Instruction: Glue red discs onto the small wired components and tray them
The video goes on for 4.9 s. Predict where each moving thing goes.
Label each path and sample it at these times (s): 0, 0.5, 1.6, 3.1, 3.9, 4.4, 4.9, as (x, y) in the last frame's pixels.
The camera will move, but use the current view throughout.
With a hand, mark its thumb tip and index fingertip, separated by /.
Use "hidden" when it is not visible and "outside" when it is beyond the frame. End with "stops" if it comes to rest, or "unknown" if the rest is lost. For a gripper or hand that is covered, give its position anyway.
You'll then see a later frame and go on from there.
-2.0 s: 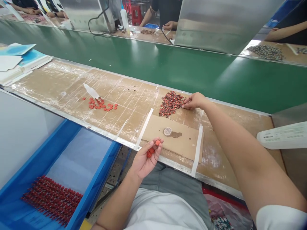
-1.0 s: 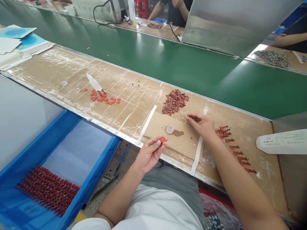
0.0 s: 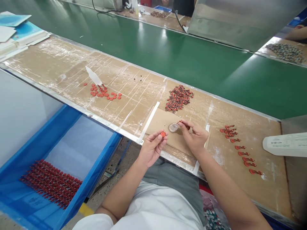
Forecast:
small red and black wired component: (183, 124) (181, 125) (187, 130) (180, 142) (186, 144) (194, 146) (199, 147)
red disc: (163, 134) (162, 134) (169, 136) (174, 141) (180, 142) (187, 144) (192, 145)
handful of red discs: hidden hidden hidden (163, 146) (166, 147) (172, 149) (176, 151)
left hand: (161, 136)/(161, 131) (160, 135)/(162, 131) (168, 137)/(167, 132) (173, 144)/(172, 138) (178, 146)/(176, 143) (186, 149)/(183, 146) (192, 151)/(188, 147)
right hand: (180, 125)/(180, 121) (179, 125)/(178, 122) (184, 133)/(187, 128) (178, 147)/(183, 142) (181, 147)/(186, 142) (186, 148)/(192, 144) (191, 151)/(197, 147)

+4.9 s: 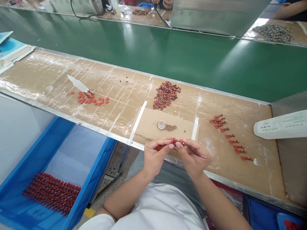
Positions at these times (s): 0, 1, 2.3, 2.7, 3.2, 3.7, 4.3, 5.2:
small red and black wired component: (179, 142) (189, 144) (225, 134) (225, 133) (223, 130) stops
red disc: (173, 141) (183, 142) (219, 134) stops
red disc: hidden hidden hidden hidden (176, 149) (170, 149) (178, 145) (160, 140)
handful of red discs: (159, 148) (169, 148) hidden (166, 148) (170, 150) hidden hidden hidden
left hand: (175, 146)/(172, 143) (184, 147)/(183, 143) (175, 141)/(176, 139) (168, 136)/(178, 136) (170, 132)/(187, 133) (168, 133)/(185, 135) (177, 142)/(182, 142) (158, 142)/(159, 136)
right hand: (177, 146)/(181, 141) (186, 145)/(192, 144) (220, 134)/(224, 130) (225, 136)/(231, 133) (178, 156)/(176, 147) (173, 155)/(171, 148) (184, 149)/(180, 139) (163, 104)/(164, 103)

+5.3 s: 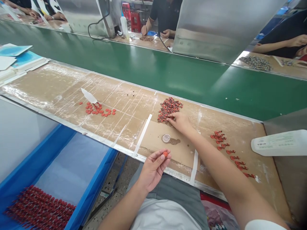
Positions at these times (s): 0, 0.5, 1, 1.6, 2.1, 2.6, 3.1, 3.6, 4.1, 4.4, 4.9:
small red and black wired component: (170, 118) (173, 119) (187, 124) (188, 131) (172, 135) (172, 136) (178, 144) (174, 151) (173, 152) (173, 152) (177, 152)
red disc: (166, 154) (163, 153) (163, 153) (163, 153) (163, 153) (162, 152) (165, 150) (167, 152) (168, 152) (168, 152) (172, 151)
left hand: (164, 156)/(165, 150) (162, 155)/(162, 150) (161, 154)/(162, 150) (163, 156)/(163, 150) (162, 154)/(162, 149) (161, 155)/(162, 150) (164, 152)/(164, 147) (167, 154)/(167, 149) (167, 155)/(166, 150) (168, 156)/(167, 150) (172, 155)/(170, 153)
right hand: (168, 119)/(168, 118) (170, 122)/(172, 122) (181, 125)/(180, 123) (183, 132)/(182, 129) (171, 136)/(169, 134) (169, 136)/(168, 134) (178, 146)/(180, 141) (174, 157)/(177, 152) (172, 158)/(175, 153) (173, 158)/(175, 153) (175, 156)/(179, 152)

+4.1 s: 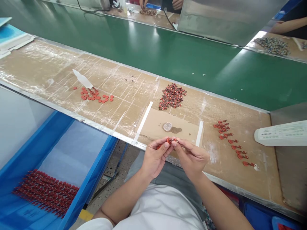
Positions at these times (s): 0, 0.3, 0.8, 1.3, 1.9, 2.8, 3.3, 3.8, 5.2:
small red and black wired component: (174, 140) (174, 140) (179, 140) (185, 140) (187, 141) (195, 144) (193, 143) (196, 142) (194, 143)
red disc: (169, 140) (169, 140) (173, 139) (179, 141) (181, 141) (188, 144) stops
handful of red discs: hidden hidden hidden (168, 147) (169, 148) (175, 152) (174, 151) (175, 150) hidden
left hand: (169, 143)/(167, 138) (169, 143)/(168, 138) (173, 143)/(171, 141) (180, 145)/(177, 141) (182, 146)/(179, 142) (190, 151)/(189, 145) (188, 149)/(187, 144) (186, 147)/(186, 141) (186, 146)/(186, 142)
right hand: (174, 145)/(177, 141) (174, 145)/(177, 140) (177, 144)/(181, 139) (182, 144)/(186, 139) (183, 143)/(188, 139) (191, 147)/(199, 143) (188, 147)/(197, 140) (196, 145)/(202, 140) (192, 147)/(198, 142)

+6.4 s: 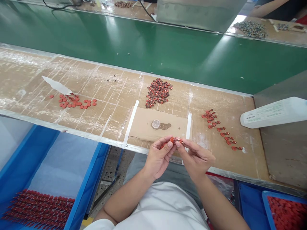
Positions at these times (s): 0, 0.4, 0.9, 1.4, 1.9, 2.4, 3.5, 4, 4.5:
small red and black wired component: (178, 141) (178, 142) (179, 142) (179, 142) (181, 142) (183, 142) (183, 145) (182, 143) (184, 147)
red disc: (172, 139) (172, 140) (173, 142) (173, 141) (175, 142) (176, 142) (176, 145) (175, 143) (177, 147)
handful of red discs: hidden (162, 146) (161, 147) (162, 147) (163, 148) (163, 149) (161, 151) (161, 151) (162, 154)
left hand: (172, 143)/(170, 137) (172, 143)/(170, 138) (173, 146)/(171, 139) (174, 145)/(170, 142) (176, 148)/(172, 145) (177, 147)/(172, 143) (177, 151)/(173, 147) (177, 149)/(173, 145) (178, 152)/(176, 149)

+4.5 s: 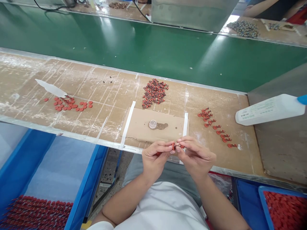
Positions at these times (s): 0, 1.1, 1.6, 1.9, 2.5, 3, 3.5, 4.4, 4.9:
small red and black wired component: (179, 146) (200, 131) (208, 127) (208, 126) (206, 124) (206, 124) (206, 124) (206, 124) hidden
red disc: (173, 146) (194, 130) (203, 127) (202, 127) (202, 126) (202, 126) (202, 126) (202, 126) hidden
handful of red discs: (159, 153) (163, 146) (161, 148) (160, 149) (165, 150) (163, 152) hidden hidden hidden
red disc: hidden hidden hidden hidden (169, 145) (176, 144) (168, 145) (146, 141) (146, 140)
left hand: (174, 152)/(172, 148) (173, 146)/(168, 138) (170, 144)/(166, 139) (164, 140)/(166, 136) (161, 136)/(174, 131) (167, 141)/(174, 135) (168, 147)/(168, 140) (145, 143)/(145, 137) (144, 143)/(144, 137)
right hand: (176, 148)/(180, 145) (197, 132)/(206, 125) (203, 128)/(210, 121) (206, 130)/(214, 123) (172, 152)/(172, 142) (178, 146)/(179, 137) (176, 142)/(175, 136) (159, 103)/(159, 101) (166, 104)/(163, 102)

